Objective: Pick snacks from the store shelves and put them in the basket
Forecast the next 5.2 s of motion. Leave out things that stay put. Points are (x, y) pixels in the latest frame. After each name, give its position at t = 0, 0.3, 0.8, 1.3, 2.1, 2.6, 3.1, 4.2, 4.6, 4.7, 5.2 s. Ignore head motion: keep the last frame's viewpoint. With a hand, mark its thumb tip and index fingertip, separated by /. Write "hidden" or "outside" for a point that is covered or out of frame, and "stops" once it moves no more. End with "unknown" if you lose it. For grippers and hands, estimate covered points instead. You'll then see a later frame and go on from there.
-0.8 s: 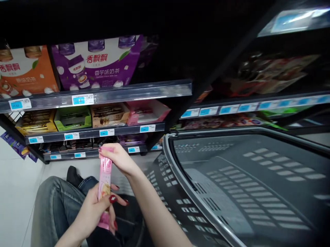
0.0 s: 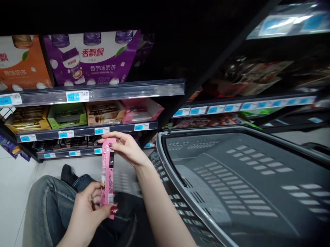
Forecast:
pink milk tea sachet: (108, 178) (108, 169) (129, 168) (119, 170) (111, 174) (109, 175) (111, 176) (110, 164) (109, 163) (109, 163) (108, 169)
left hand: (116, 205)/(110, 188) (105, 196)/(100, 181) (79, 164)/(82, 162) (95, 167)/(101, 170) (86, 167)/(91, 162) (87, 170)/(92, 168) (88, 173)/(90, 167) (98, 176)/(96, 166) (99, 175)/(102, 170) (99, 174)/(103, 170) (102, 178)/(108, 176)
right hand: (108, 145)/(103, 136) (115, 143)/(113, 131) (142, 164)/(146, 154) (142, 168)/(145, 159) (137, 173)/(137, 168) (129, 175)/(134, 173) (130, 176)/(132, 171) (109, 168)/(110, 167) (107, 169)/(104, 173) (107, 168)/(105, 174) (108, 171)/(107, 178)

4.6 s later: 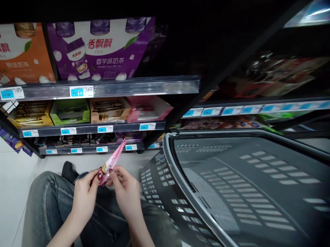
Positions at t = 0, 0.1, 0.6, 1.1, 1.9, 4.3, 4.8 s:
pink milk tea sachet: (112, 163) (112, 163) (111, 169) (108, 180) (110, 184) hidden hidden
left hand: (101, 174)/(104, 169) (101, 173)/(105, 169) (104, 177)/(110, 176) (91, 190)/(99, 179) (93, 189)/(98, 193) unknown
right hand: (109, 168)/(106, 173) (110, 168)/(107, 173) (110, 171)/(109, 178) (134, 171)/(132, 174) (139, 177)/(139, 184) (155, 116)/(156, 114) (142, 104)/(144, 101)

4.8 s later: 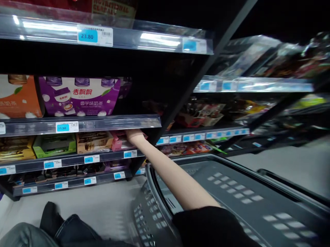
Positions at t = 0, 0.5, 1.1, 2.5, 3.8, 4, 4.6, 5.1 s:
pink milk tea sachet: hidden (160, 188) outside outside outside outside (90, 245) outside
right hand: (123, 135)/(124, 131) (147, 179)/(139, 174) outside (109, 229)/(110, 233) outside outside (111, 208)/(110, 205) (80, 196)/(78, 200)

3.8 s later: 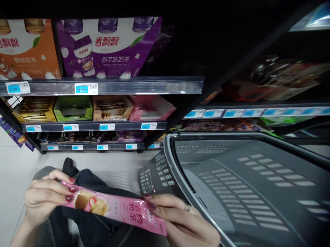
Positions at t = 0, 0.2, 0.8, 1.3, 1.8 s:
pink milk tea sachet: (112, 207) (110, 196) (107, 179) (102, 189) (129, 183)
left hand: (63, 199)/(69, 203) (69, 189)/(72, 183) (89, 202)/(85, 209) (111, 225)/(107, 233) (94, 204)/(94, 181)
right hand: (148, 207)/(152, 209) (145, 197)/(145, 198) (128, 157)/(127, 156) (99, 147)/(97, 149) (172, 190)/(160, 183)

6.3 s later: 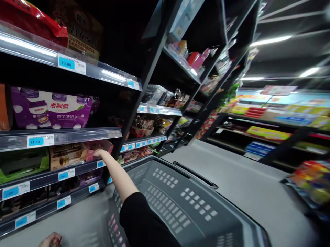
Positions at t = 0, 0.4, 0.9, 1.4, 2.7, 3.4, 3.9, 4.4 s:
pink milk tea sachet: hidden hidden (112, 186) (79, 228) (48, 233) (59, 229) (60, 234) (59, 234)

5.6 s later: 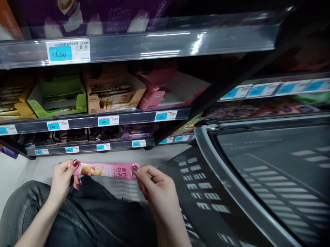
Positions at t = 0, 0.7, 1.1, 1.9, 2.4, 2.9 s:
pink milk tea sachet: (105, 170) (104, 168) (104, 167) (94, 187) (105, 167) (109, 165)
left hand: (78, 159)/(77, 175) (71, 161)/(77, 154) (75, 158)/(74, 151) (79, 159)/(76, 155) (74, 161)/(70, 149) (79, 163)/(80, 162)
right hand: (134, 165)/(139, 180) (137, 171)/(135, 166) (137, 172)/(136, 164) unknown

